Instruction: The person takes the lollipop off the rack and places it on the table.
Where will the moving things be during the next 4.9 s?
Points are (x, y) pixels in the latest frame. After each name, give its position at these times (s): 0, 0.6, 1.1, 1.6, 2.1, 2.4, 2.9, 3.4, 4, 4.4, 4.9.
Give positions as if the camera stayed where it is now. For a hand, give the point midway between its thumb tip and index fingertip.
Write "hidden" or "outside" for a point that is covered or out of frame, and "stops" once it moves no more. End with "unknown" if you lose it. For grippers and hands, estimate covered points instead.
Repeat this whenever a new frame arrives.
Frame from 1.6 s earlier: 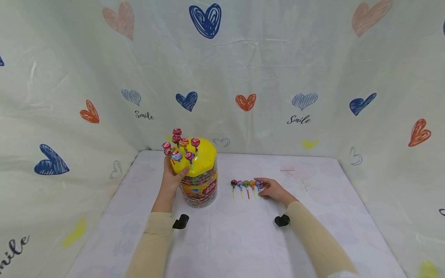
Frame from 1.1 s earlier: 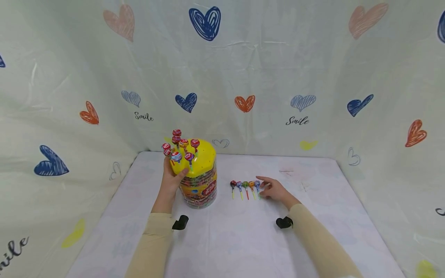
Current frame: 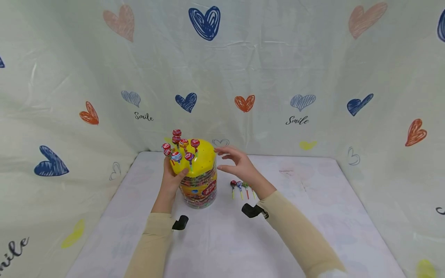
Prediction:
red lollipop: (195, 144) (195, 144) (195, 142) (210, 137) (233, 152) (244, 158) (255, 173) (264, 180) stops
right hand: (214, 158) (196, 153) (193, 152) (208, 148) (230, 158) (243, 164) (253, 177) (263, 183) (263, 187) stops

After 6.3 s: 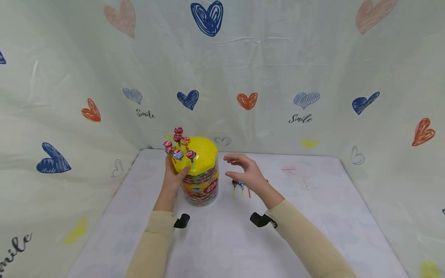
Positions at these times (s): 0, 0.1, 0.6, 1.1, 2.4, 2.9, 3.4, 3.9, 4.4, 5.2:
purple lollipop: (191, 156) (191, 156) (191, 156) (191, 156) (228, 172) (236, 193) (237, 198) stops
right hand: (224, 166) (219, 165) (198, 161) (191, 164) (226, 178) (233, 197) (235, 201) stops

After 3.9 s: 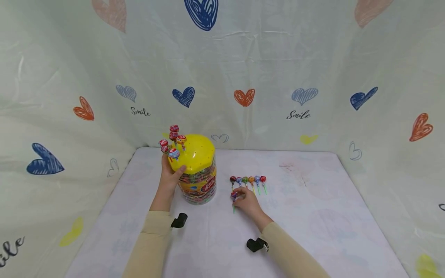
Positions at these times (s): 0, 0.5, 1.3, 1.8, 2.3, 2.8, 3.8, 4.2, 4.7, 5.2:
orange lollipop: (181, 140) (181, 140) (181, 140) (181, 140) (181, 140) (181, 140) (181, 140) (181, 139) (190, 132) (213, 143)
right hand: (231, 199) (231, 200) (230, 201) (233, 199) (226, 177) (207, 157) (181, 151) (181, 150) (188, 143) (211, 152)

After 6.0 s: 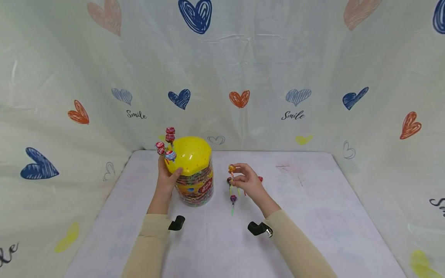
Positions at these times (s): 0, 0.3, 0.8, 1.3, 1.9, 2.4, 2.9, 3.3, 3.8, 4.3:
orange lollipop: (232, 168) (237, 176) (242, 190) (240, 196) stops
right hand: (230, 175) (236, 181) (239, 195) (238, 200) (238, 202) (236, 203) (237, 202) (231, 182) (207, 160) (184, 154)

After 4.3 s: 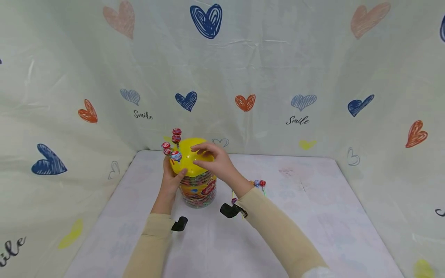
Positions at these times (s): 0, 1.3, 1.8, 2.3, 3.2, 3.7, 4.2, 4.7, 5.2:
blue lollipop: (176, 156) (179, 154) (190, 146) (221, 154) (249, 183) (252, 195) (249, 199) stops
right hand: (190, 155) (177, 153) (188, 145) (220, 153) (249, 183) (251, 194) (248, 198) (248, 199) (246, 202)

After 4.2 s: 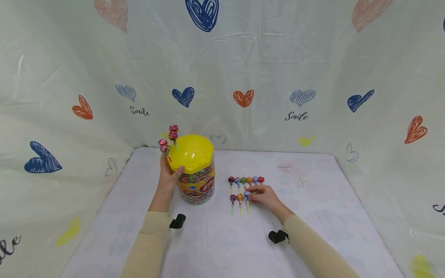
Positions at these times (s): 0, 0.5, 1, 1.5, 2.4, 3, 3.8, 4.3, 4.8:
right hand: (246, 195) (246, 196) (244, 198) (244, 199) (244, 200) (244, 200) (244, 187) (225, 165) (201, 150)

